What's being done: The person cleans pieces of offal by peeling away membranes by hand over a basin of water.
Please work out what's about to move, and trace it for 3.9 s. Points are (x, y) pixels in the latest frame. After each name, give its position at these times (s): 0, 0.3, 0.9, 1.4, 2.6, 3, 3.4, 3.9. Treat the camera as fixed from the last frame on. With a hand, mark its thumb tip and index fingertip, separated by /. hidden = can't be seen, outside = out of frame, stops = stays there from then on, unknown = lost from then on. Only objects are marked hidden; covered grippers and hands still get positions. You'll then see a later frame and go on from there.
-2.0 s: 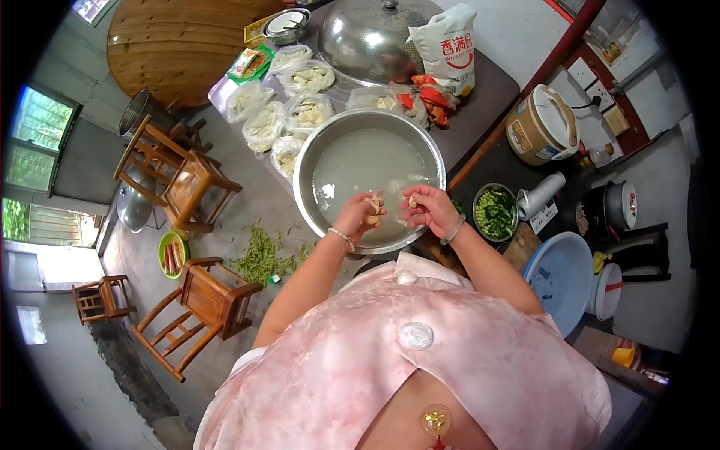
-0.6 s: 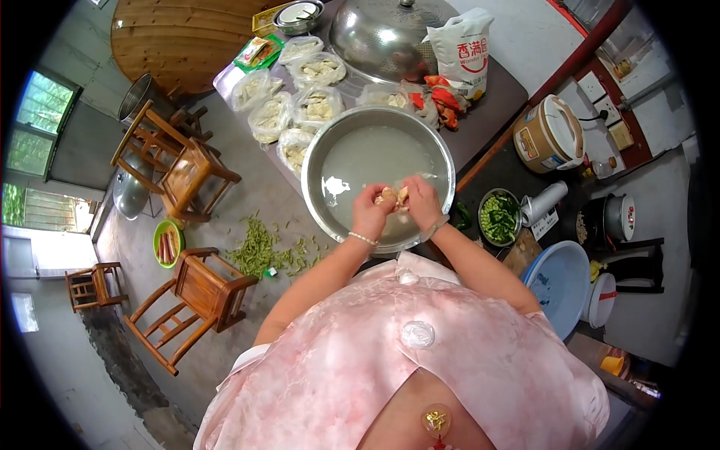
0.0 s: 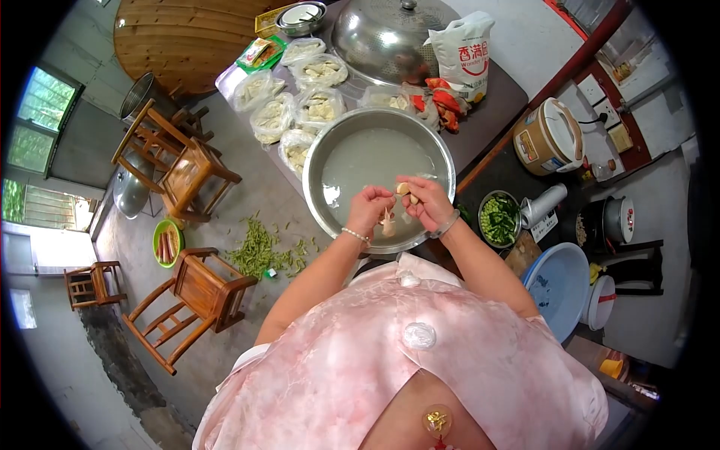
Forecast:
right hand: (410, 181)/(400, 183) (406, 187)/(397, 183) (402, 195)/(394, 188) (398, 194)/(393, 191) (402, 198)/(398, 190) (396, 199)/(394, 193) (407, 189)/(400, 184) (406, 195)/(400, 192)

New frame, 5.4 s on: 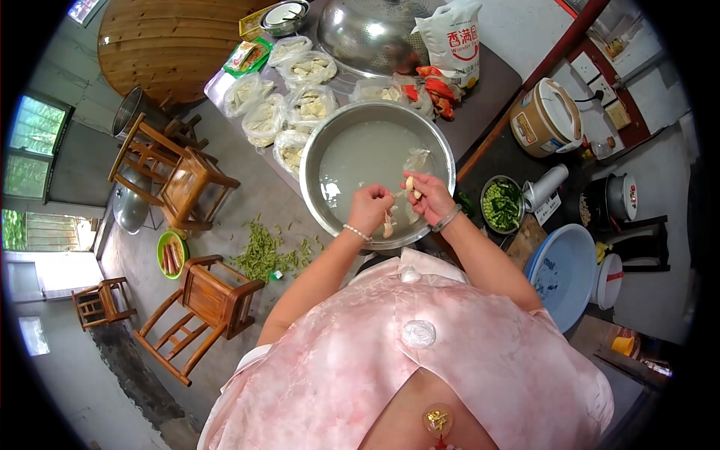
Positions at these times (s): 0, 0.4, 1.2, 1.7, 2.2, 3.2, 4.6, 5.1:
small pale garlic clove: (417, 193) (428, 193) (539, 237) hidden hidden hidden hidden hidden
plump pale garlic clove: (409, 182) (417, 184) (531, 233) hidden hidden hidden hidden hidden
pale garlic clove: hidden hidden hidden hidden hidden (411, 182) (391, 185) (397, 186)
garlic piece with papery skin: (387, 223) (379, 218) (388, 197) (398, 194) (404, 191) (391, 183) (384, 202) (390, 201)
left hand: (392, 198)/(391, 200) (381, 192)/(379, 196) (395, 196)/(393, 189) (403, 198)/(403, 189) (407, 198)/(406, 177) (398, 185)/(393, 177) (386, 181)/(388, 185) (389, 185)/(391, 189)
right hand: (415, 179)/(405, 174) (422, 178)/(411, 174) (542, 222)/(538, 221) (581, 257)/(578, 253) (429, 188)/(428, 178) (411, 167)/(409, 168) (392, 187)/(389, 181) (396, 189)/(394, 181)

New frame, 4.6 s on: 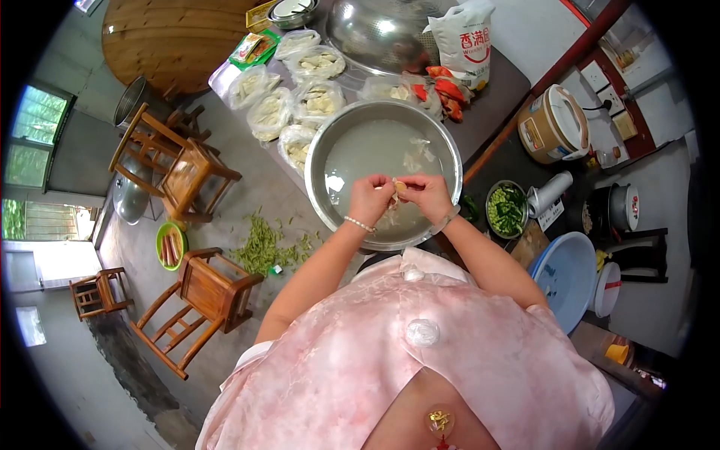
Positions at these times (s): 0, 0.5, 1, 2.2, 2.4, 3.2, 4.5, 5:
pale garlic clove: (399, 187) (405, 188) (423, 181) (407, 191) (404, 193) (413, 186) (418, 190) hidden
left hand: (394, 183)/(396, 187) (397, 187)/(399, 191) (400, 195)/(403, 197) (401, 191)/(400, 195) (403, 190)/(401, 194) (392, 191)/(395, 196) (400, 198)/(402, 201) (395, 198)/(389, 205)
right hand: (400, 189)/(397, 182) (404, 191)/(402, 183) (420, 181)/(416, 176) (409, 193)/(403, 186) (408, 194)/(402, 188) (416, 183)/(414, 177) (424, 185)/(413, 190) (553, 240)/(555, 241)

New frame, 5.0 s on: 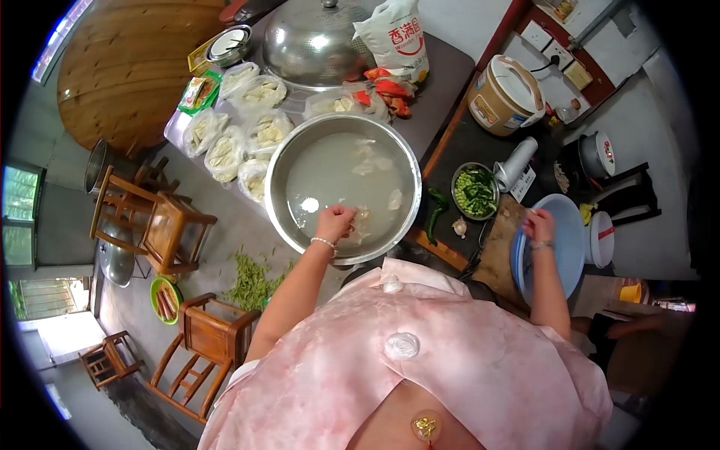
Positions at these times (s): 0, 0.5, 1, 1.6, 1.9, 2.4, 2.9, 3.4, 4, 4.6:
garlic piece with papery skin: (353, 228) (356, 211) (341, 219) hidden hidden hidden hidden hidden hidden hidden
left hand: (356, 210)/(352, 218) (356, 214)/(356, 204) (341, 213)/(343, 209) (337, 214)/(339, 218) (351, 207)/(349, 212) (352, 211)/(353, 218) (346, 209)/(355, 221) (351, 212)/(351, 209) stops
right hand: (528, 210)/(530, 209) (499, 193)/(497, 186) (383, 190)/(376, 186) (361, 209)/(363, 207) (354, 213)/(362, 208) (357, 213)/(351, 208) (356, 202)/(351, 208) (363, 203)/(356, 199) (359, 210)/(356, 202) (358, 211)/(355, 205)

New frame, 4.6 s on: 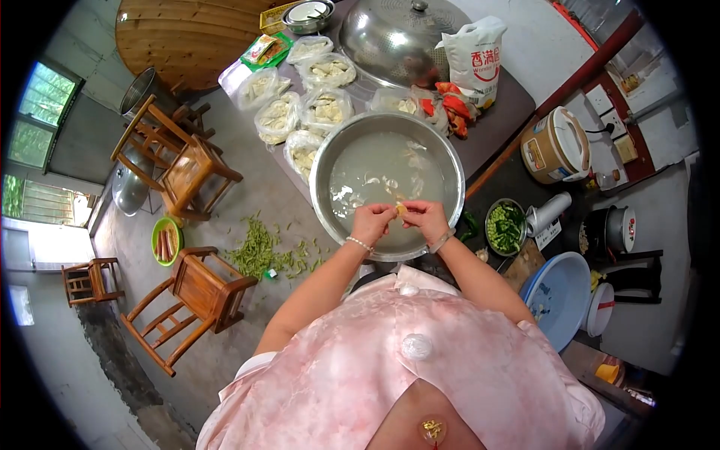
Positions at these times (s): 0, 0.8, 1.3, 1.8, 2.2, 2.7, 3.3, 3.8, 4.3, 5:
curved garlic clove: (401, 208) (401, 212) (415, 206) (404, 208) (402, 215) (418, 210) hidden hidden hidden hidden
garlic piece with papery skin: hidden hidden hidden hidden hidden hidden hidden hidden (377, 219) (400, 214)
left hand: (395, 210)/(396, 213) (398, 211)/(399, 214) (393, 216)/(393, 223) (400, 217)/(401, 219) (400, 219)/(402, 222) (394, 216)/(393, 222) (388, 218)/(385, 219) (388, 221)/(375, 221) (380, 225)/(381, 218) (398, 214)/(399, 209)
right hand: (403, 212)/(400, 206) (403, 212)/(399, 205) (417, 205)/(415, 199) (406, 212)/(405, 202) (405, 215)/(402, 213) (422, 205)/(414, 210) (416, 210)/(414, 213) (418, 224)/(419, 228) (569, 280)/(569, 279) (411, 223)/(410, 212)

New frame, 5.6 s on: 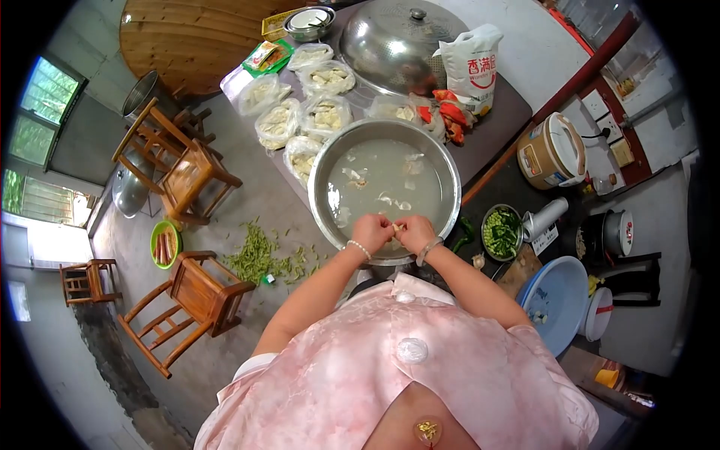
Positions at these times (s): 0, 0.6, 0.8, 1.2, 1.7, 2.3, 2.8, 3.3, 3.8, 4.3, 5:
garlic piece with papery skin: (395, 227) (399, 222) (400, 220) (401, 221) (395, 222) (395, 215) (406, 210) (397, 217) (394, 222) (396, 219) (402, 217)
left hand: (391, 228)/(388, 231) (395, 224)/(396, 220) (396, 224)/(395, 216) (390, 224)/(393, 228) (392, 223)/(394, 231) (392, 218)/(393, 226) (395, 230)/(391, 235) (391, 217)/(389, 220) (389, 222)/(389, 226) (388, 216)/(390, 221) (392, 218)/(396, 219)
right hand: (396, 230)/(396, 228) (402, 218)/(402, 214) (398, 221)/(398, 213) (401, 222)/(397, 215) (397, 224)/(394, 217) (396, 216)/(391, 212) (406, 208)/(400, 209) (399, 219)/(394, 216) (397, 225)/(392, 220) (398, 221)/(392, 214) (404, 213)/(402, 208)

